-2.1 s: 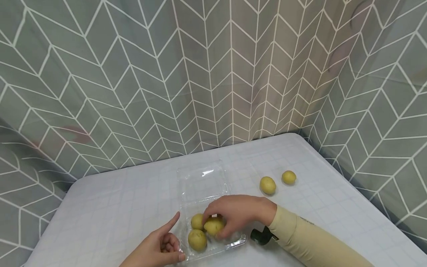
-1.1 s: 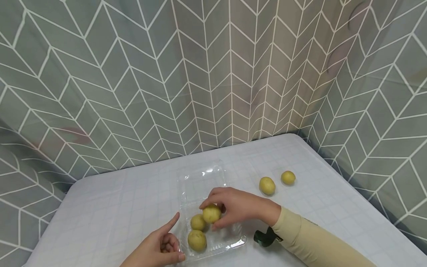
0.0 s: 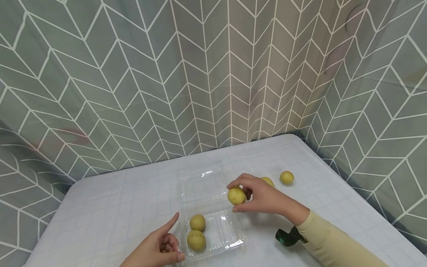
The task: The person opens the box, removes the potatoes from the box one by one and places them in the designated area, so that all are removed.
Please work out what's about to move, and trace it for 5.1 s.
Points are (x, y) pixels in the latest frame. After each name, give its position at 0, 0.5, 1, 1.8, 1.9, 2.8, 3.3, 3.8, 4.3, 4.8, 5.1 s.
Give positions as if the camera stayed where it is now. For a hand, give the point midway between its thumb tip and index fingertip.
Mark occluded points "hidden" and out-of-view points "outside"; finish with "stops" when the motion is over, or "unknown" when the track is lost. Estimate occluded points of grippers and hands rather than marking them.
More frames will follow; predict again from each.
yellow potato: (237, 196) (249, 196) (258, 198) (266, 206) (266, 207) (266, 212) stops
right hand: (230, 202) (242, 201) (251, 203) (261, 211) (261, 212) (262, 217) (263, 214) (265, 211) (265, 201) (247, 200) (235, 202)

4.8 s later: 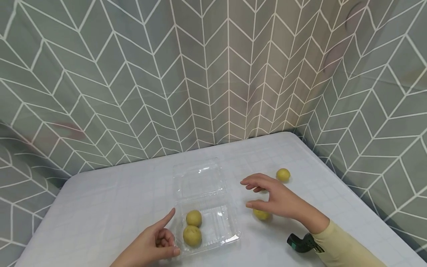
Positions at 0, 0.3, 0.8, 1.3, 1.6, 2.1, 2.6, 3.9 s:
right hand: (244, 197) (232, 199) (214, 207) (203, 212) (199, 214) (196, 221) (195, 227) (188, 228)

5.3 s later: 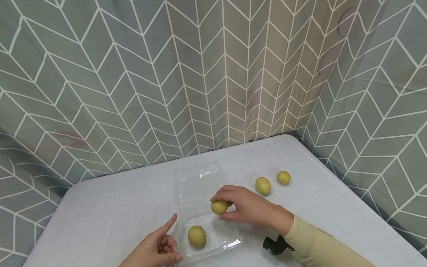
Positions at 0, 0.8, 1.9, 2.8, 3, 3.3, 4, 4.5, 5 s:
yellow potato: (220, 206) (245, 197) (271, 193) (286, 195) (287, 196) (288, 197) stops
right hand: (214, 213) (240, 203) (267, 198) (281, 199) (282, 200) stops

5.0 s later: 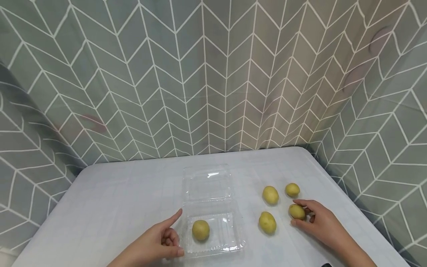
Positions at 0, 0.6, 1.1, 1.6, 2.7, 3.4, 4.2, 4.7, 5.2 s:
yellow potato: (201, 230) (201, 230) (201, 230) (201, 230) (201, 230) (201, 232) (202, 224) (220, 209) (246, 202)
right hand: (293, 214) (299, 205) (280, 192) (243, 201) (197, 233) (194, 242) (196, 231) (214, 216) (241, 208)

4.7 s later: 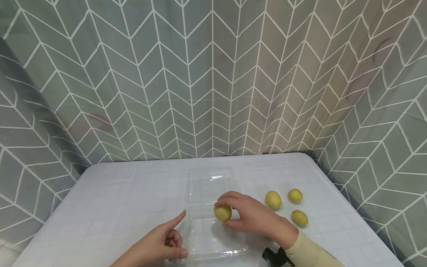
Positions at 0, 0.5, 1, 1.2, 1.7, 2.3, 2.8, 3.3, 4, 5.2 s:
yellow potato: (223, 212) (249, 205) (274, 200) (282, 200) (300, 199) (317, 203) (319, 209) stops
right hand: (218, 218) (244, 211) (271, 204) (279, 204) (297, 203) (314, 205) (317, 211) (319, 214) (318, 213) (320, 208)

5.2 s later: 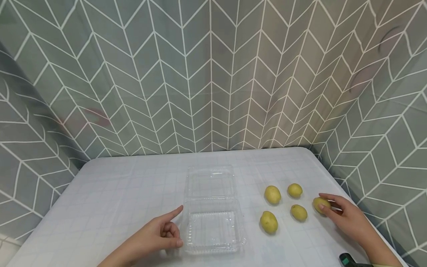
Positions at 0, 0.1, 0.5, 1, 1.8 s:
left hand: (180, 226) (180, 226) (179, 222) (176, 215) (174, 212)

